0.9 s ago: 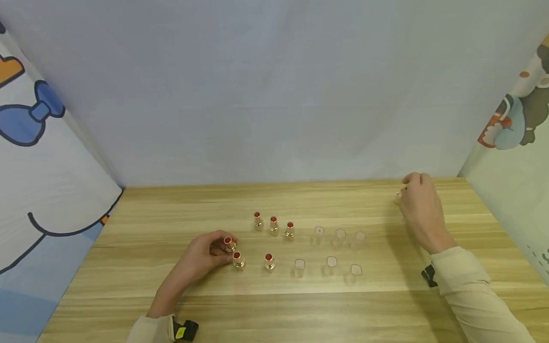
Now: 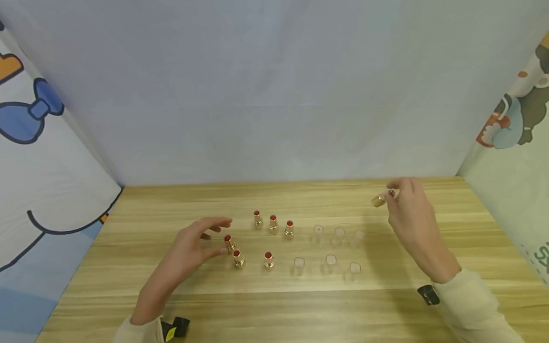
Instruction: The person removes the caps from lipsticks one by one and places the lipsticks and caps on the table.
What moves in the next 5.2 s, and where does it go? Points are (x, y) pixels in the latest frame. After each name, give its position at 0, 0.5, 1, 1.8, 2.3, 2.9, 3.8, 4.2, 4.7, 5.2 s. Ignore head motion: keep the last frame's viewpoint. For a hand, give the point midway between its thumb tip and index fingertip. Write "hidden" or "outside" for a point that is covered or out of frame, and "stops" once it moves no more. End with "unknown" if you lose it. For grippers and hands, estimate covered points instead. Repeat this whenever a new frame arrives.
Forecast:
red and gold lipstick: (383, 198) (364, 210) (343, 227) (311, 256) (293, 262) (286, 268) (284, 269) (283, 269) (271, 260) (261, 250)
clear plastic lipstick cap: (389, 195) (371, 207) (351, 224) (321, 254) (302, 261) (298, 264) (299, 266) (300, 268) (317, 257) (305, 286)
left hand: (229, 231) (236, 228) (254, 238) (281, 248) (283, 258) (286, 268) (285, 267) (285, 267) (271, 261) (261, 251)
right hand: (379, 191) (364, 204) (348, 222) (318, 252) (302, 259) (298, 262) (301, 262) (300, 265) (317, 254) (301, 279)

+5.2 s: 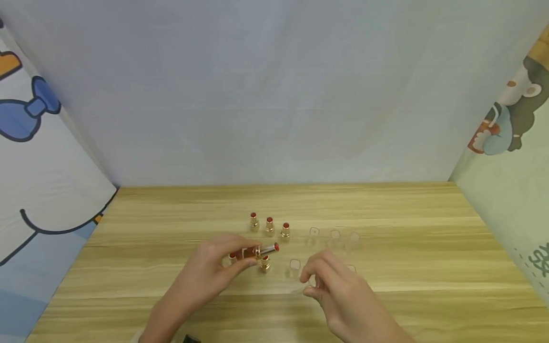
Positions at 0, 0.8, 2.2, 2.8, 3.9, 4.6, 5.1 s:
red and gold lipstick: (257, 252) (255, 249) (263, 255) (260, 262) (250, 326) (246, 325) hidden
clear plastic lipstick cap: (302, 287) hidden hidden (288, 312) stops
left hand: (258, 252) (255, 250) (263, 254) (261, 262) (252, 319) (252, 319) unknown
right hand: (298, 280) (274, 313) (275, 308) (296, 279) (359, 234) (362, 231) unknown

